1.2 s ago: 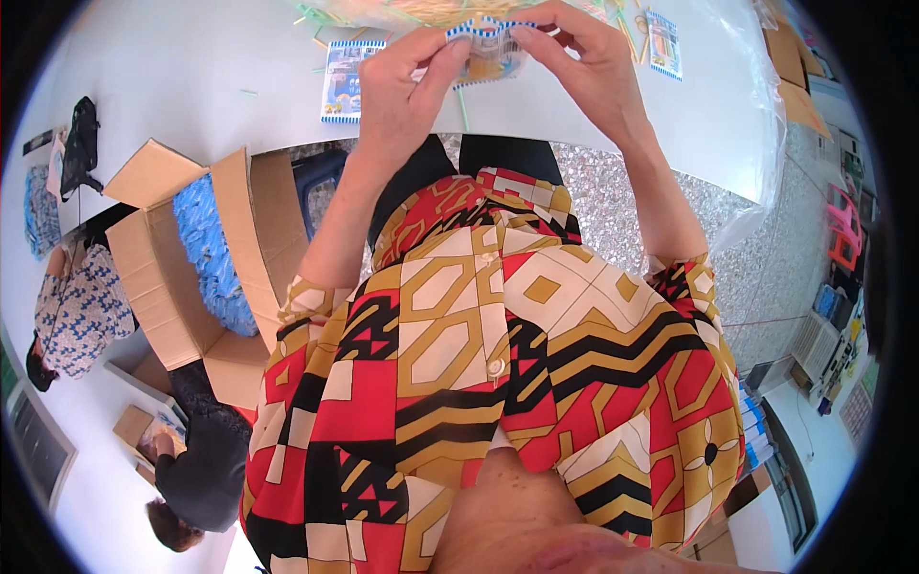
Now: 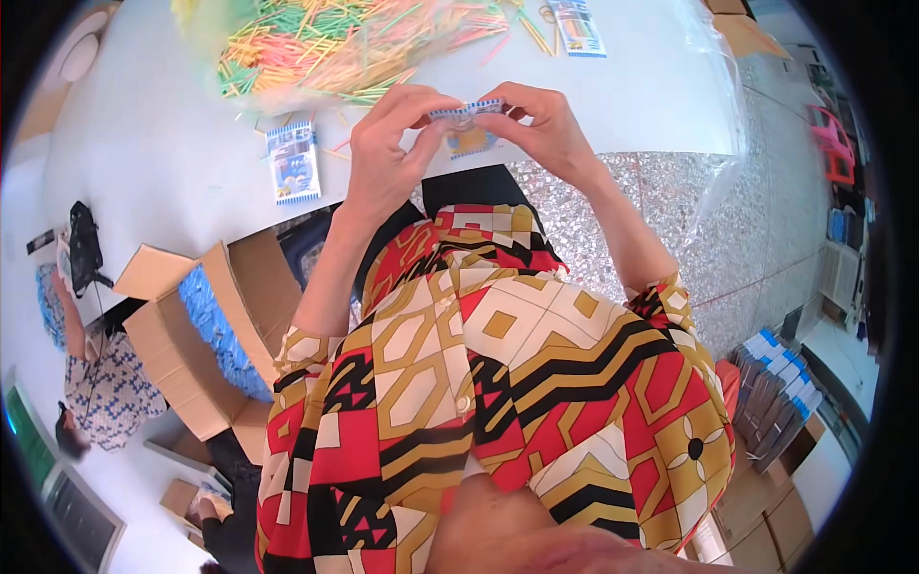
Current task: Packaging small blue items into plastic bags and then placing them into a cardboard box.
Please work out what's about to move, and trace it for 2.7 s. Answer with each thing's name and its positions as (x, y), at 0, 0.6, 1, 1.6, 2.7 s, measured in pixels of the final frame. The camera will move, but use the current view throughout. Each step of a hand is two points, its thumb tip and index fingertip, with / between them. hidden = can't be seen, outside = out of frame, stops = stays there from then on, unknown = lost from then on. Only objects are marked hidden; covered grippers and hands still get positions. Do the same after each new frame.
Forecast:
small plastic bag with blue striped edges: (468, 129) (488, 105) (594, 45) (555, 32) (555, 32)
small plastic bag with blue striped edges: (293, 162) (293, 162) (293, 162) (299, 158) (335, 164)
left hand: (440, 124)/(454, 99) (437, 123)/(436, 104) (347, 160)/(343, 147) (297, 167)/(272, 165) (341, 158)/(336, 163)
right hand: (482, 123)/(477, 116) (511, 102)/(504, 91) (601, 39)/(602, 39) (506, 57)/(496, 38) (333, 143)/(324, 129)

